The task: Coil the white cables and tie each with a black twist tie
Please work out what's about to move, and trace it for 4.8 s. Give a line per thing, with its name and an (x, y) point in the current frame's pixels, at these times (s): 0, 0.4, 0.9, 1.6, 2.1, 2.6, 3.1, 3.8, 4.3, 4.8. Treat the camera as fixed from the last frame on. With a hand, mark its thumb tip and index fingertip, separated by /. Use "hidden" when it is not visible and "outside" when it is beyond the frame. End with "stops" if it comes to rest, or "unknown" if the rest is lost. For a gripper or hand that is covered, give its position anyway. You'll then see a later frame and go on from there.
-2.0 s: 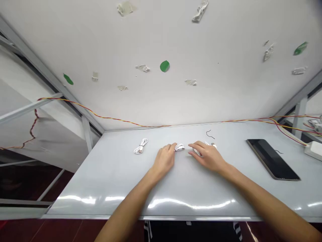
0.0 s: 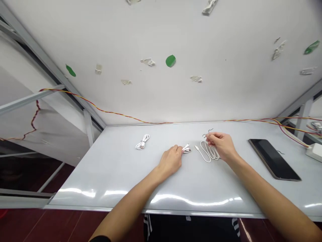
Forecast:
white USB cable: (208, 152) (208, 152) (208, 152) (228, 143) (245, 152) stops
white USB cable: (185, 149) (188, 148) (186, 145) (204, 141) (219, 145) stops
white USB cable: (143, 142) (143, 142) (143, 142) (148, 138) (177, 142) (189, 151) (191, 148) (195, 156) (187, 147) (192, 148)
black twist tie: (205, 136) (223, 132) stops
black twist tie: (143, 141) (143, 141) (143, 141) (159, 142) (175, 142) (187, 151) (189, 150) (198, 136) (209, 134) (220, 132)
left hand: (182, 151)/(183, 153) (184, 151)/(185, 152) (181, 147)/(180, 140) (150, 141)/(151, 139) (174, 136)/(175, 131) (183, 145)/(186, 138) (189, 152)/(190, 153) (192, 155)/(195, 163) (186, 147)/(189, 151) (191, 152)/(192, 152)
right hand: (207, 136)/(206, 139) (217, 132)/(215, 133) (191, 152)/(187, 143) (206, 146)/(209, 144) (195, 145)/(192, 141) (189, 150)/(188, 153) (191, 150)/(190, 152) (202, 137)/(202, 141) (220, 131)/(218, 132) (193, 144)/(191, 144)

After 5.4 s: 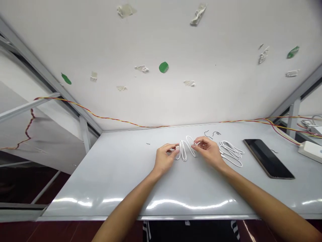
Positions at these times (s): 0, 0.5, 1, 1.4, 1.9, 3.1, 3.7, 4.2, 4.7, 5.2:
white USB cable: (185, 149) (183, 155) (168, 155) (180, 156) (185, 150) (184, 154) (186, 154) (182, 149) stops
black twist tie: (207, 134) (207, 134) (207, 134) (207, 134) (207, 134) (208, 133) (181, 148) (184, 153) (184, 152) (179, 147)
left hand: (180, 149)/(180, 146) (167, 146)/(167, 143) (114, 152)/(112, 150) (168, 153)/(169, 154) (186, 153)/(189, 146) (187, 154)/(190, 158) (177, 157)/(185, 145) (183, 150)/(188, 154) (183, 151)/(186, 155) (184, 151)/(186, 156)
right hand: (192, 146)/(195, 144) (201, 138)/(203, 138) (231, 123)/(233, 125) (189, 152)/(190, 153) (184, 151)/(185, 150) (212, 136)/(213, 138) (192, 150)/(190, 154) (189, 149)/(183, 150) (186, 151)/(186, 143) (189, 158)/(181, 160)

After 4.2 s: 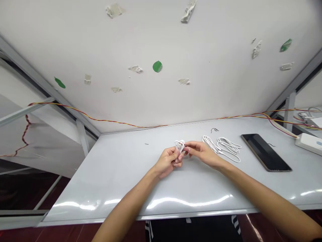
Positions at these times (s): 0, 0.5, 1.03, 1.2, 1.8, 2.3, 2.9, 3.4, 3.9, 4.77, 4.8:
white USB cable: (180, 148) (179, 149) (179, 148) (179, 149) (179, 154) (179, 153) (182, 152) (178, 151) (180, 151) (135, 142) (132, 143)
black twist tie: (181, 152) (181, 151) (176, 146) (176, 146) (178, 149) (180, 152) (184, 151) (182, 151) (182, 150) (146, 148) (145, 148)
left hand: (180, 149)/(186, 152) (181, 150)/(184, 153) (182, 149)/(184, 154) (183, 150)/(179, 157) (183, 156)/(184, 160) (186, 156)/(185, 146) (184, 158)/(183, 155) (185, 154)/(182, 146) (186, 158)/(178, 139) (140, 143)/(138, 140) (141, 143)/(138, 139)
right hand: (186, 148)/(181, 149) (184, 149)/(184, 141) (187, 157)/(179, 158) (185, 158)/(179, 160) (188, 155)/(175, 150) (187, 157)/(182, 160) (188, 150)/(186, 152) (185, 150)/(185, 149) (184, 150)/(185, 149) (206, 140)/(209, 142) (205, 141)/(208, 143)

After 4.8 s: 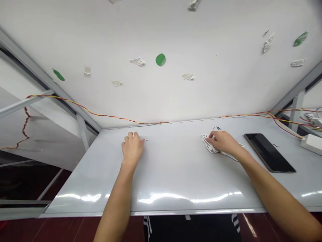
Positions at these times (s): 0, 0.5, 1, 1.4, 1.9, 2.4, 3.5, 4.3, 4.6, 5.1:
white USB cable: (209, 144) (183, 151) (184, 151) (185, 152) (177, 139) (167, 151) (184, 159) (180, 153) (182, 153) (183, 150)
black twist tie: (146, 144) (130, 143) stops
left hand: (142, 139)/(138, 135) (177, 155)/(183, 153) (179, 152)/(181, 153) (180, 152)/(183, 151) (151, 136)/(151, 137) (100, 147)/(98, 149) (179, 152)/(182, 149) (188, 154)/(189, 146) (183, 159)/(180, 153) (181, 157)/(184, 154)
right hand: (207, 139)/(209, 141) (193, 156)/(188, 155) (191, 146)/(190, 147) (189, 151)/(186, 151) (212, 124)/(213, 127) (241, 113)/(238, 118) (184, 148)/(188, 147) (182, 146)/(187, 145) (184, 149)/(187, 152) (184, 149)/(181, 147)

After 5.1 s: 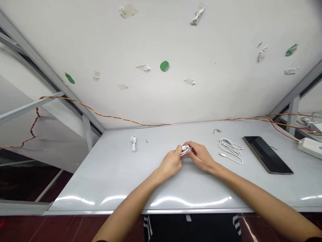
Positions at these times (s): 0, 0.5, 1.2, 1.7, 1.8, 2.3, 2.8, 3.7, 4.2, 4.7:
white USB cable: (185, 150) (187, 169) (190, 152) (186, 147) (187, 149) (188, 152) (183, 146) (184, 149) (184, 145) (183, 146)
black twist tie: (215, 131) (215, 131) (213, 126) (193, 146) (193, 146) hidden hidden hidden hidden (183, 147)
left hand: (182, 157)/(185, 155) (196, 160)/(192, 170) (190, 153)/(188, 162) (187, 149)/(187, 152) (188, 151)/(189, 153) (188, 153)/(190, 151) (184, 146)/(183, 153) (188, 150)/(190, 153) (186, 146)/(185, 149) (184, 145)/(183, 148)
right hand: (186, 150)/(183, 148) (190, 152)/(195, 159) (212, 130)/(211, 132) (192, 148)/(189, 146) (192, 149)/(191, 146) (191, 154)/(191, 146) (184, 150)/(190, 145) (190, 150)/(184, 152) (188, 152)/(183, 155) (186, 150)/(183, 149)

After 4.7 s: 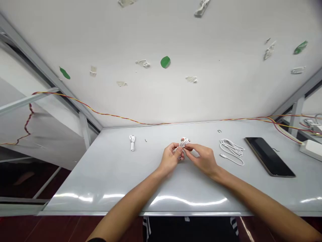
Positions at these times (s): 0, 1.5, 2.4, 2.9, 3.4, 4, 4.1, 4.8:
white USB cable: (232, 151) (232, 151) (232, 151) (232, 154) (225, 150) (201, 158) (200, 158) (194, 141)
white USB cable: (183, 147) (187, 146) (186, 155) (136, 138) (137, 143) stops
black twist tie: (183, 148) (186, 149) (187, 154) (160, 148) (137, 143) stops
left hand: (185, 146)/(183, 148) (187, 155)/(185, 144) (181, 154)/(190, 155) (144, 139)/(142, 137) (193, 167)/(197, 156) (187, 161)/(192, 161) (186, 160)/(188, 162) (180, 146)/(178, 145)
right hand: (186, 150)/(183, 149) (189, 150)/(188, 154) (189, 152)/(189, 156) (221, 155)/(225, 153) (218, 136)/(221, 137) (202, 149)/(204, 150) (203, 151)/(202, 150) (210, 132)/(210, 132)

